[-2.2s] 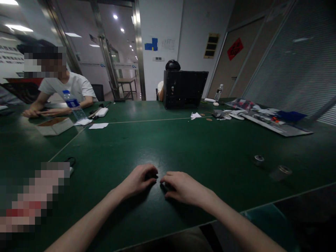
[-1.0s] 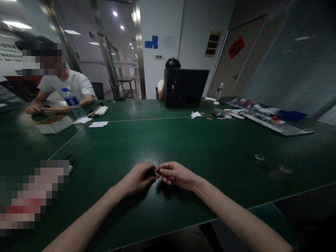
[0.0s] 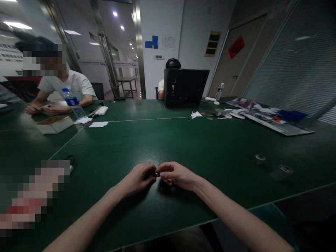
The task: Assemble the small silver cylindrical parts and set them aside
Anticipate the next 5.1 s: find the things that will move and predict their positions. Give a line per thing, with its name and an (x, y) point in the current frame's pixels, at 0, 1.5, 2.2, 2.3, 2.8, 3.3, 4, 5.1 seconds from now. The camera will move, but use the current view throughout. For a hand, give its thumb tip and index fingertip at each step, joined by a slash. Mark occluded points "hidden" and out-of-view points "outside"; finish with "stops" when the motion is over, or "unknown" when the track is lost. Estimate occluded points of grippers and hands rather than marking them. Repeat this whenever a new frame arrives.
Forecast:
small silver cylinder: (260, 160) (260, 160) (260, 160) (260, 160) (260, 160) (260, 160) hidden (155, 174)
right hand: (160, 177)/(157, 173) (291, 168)/(290, 165) (285, 168)/(288, 169) (286, 166)/(290, 167) (182, 177)/(178, 172) (162, 177)/(162, 172) unknown

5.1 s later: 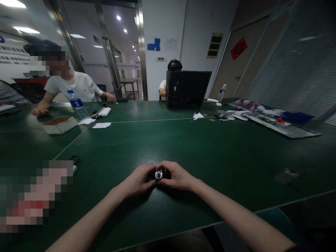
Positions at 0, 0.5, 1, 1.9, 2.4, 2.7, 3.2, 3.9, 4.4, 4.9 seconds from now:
small silver cylinder: (159, 175) (158, 174) (159, 174) (160, 169) (160, 168) (160, 168) (159, 170) (159, 168) (158, 170) (159, 171)
left hand: (156, 181)/(158, 176) (160, 185)/(159, 175) (161, 186)/(157, 175) (160, 177)/(159, 170) (159, 173)/(157, 174) (158, 173)/(157, 175) (159, 178)/(158, 170) (159, 174)/(157, 170) (159, 178)/(158, 168) (158, 178)/(160, 166)
right hand: (160, 184)/(157, 174) (159, 182)/(156, 171) (158, 179)/(158, 167) (161, 179)/(157, 163) (161, 181)/(157, 166) (160, 181)/(157, 167) (161, 181)/(158, 163) stops

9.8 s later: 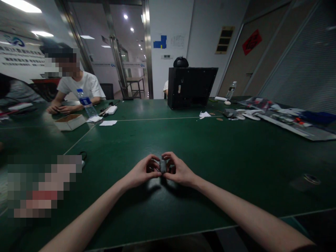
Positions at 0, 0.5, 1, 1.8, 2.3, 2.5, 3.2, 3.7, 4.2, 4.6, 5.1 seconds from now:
left hand: (161, 175)/(161, 162) (161, 175)/(161, 160) (162, 176)/(162, 161) (162, 171)/(163, 167) (161, 169)/(164, 166) (162, 173)/(162, 163) (160, 174)/(162, 164) (161, 177)/(161, 163) (161, 174)/(161, 164) (160, 175)/(161, 163) (159, 176)/(160, 170)
right hand: (164, 176)/(162, 158) (163, 177)/(161, 159) (164, 177)/(161, 160) (161, 177)/(161, 162) (162, 176)/(162, 161) (164, 176)/(161, 160) (164, 176)/(161, 159) (164, 177)/(159, 161) (165, 177)/(158, 161) (164, 177)/(158, 161) (162, 175)/(159, 169)

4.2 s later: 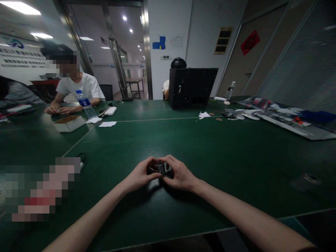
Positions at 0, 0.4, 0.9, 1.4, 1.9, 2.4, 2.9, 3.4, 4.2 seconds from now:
left hand: (161, 175)/(162, 165) (160, 176)/(162, 164) (159, 177)/(161, 171) stops
right hand: (165, 178)/(158, 162) (164, 178)/(158, 162) (162, 176)/(159, 170) (162, 173)/(160, 172) (163, 172)/(161, 170) (164, 171)/(161, 170) (164, 170)/(162, 169) (164, 171)/(162, 168) (169, 177)/(166, 172)

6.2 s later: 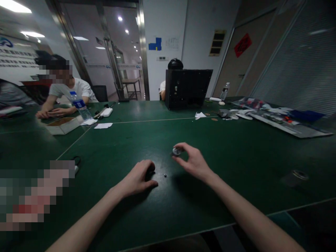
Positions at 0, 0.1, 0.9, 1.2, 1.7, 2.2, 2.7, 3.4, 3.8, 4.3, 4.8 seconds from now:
small silver cylinder: (176, 151) (193, 145) (242, 153) (256, 156) stops
thin metal pin: hidden hidden hidden hidden (150, 174) (154, 170) (158, 167) (158, 166) (157, 165) stops
left hand: (158, 183)/(155, 171) (158, 183)/(155, 170) (158, 183)/(157, 169) (158, 184)/(157, 170) (158, 183)/(157, 170) (155, 177)/(156, 170) (155, 174)/(156, 173) (155, 172)/(156, 172) (155, 170)/(156, 172) stops
right hand: (176, 159)/(176, 152) (190, 150)/(190, 144) (236, 147)/(247, 140) (177, 169)/(173, 161) (162, 174)/(159, 174) (157, 169)/(156, 168) (157, 173)/(156, 168) (157, 168)/(156, 166) (158, 172)/(155, 166) (157, 170)/(156, 166) (157, 171)/(157, 168)

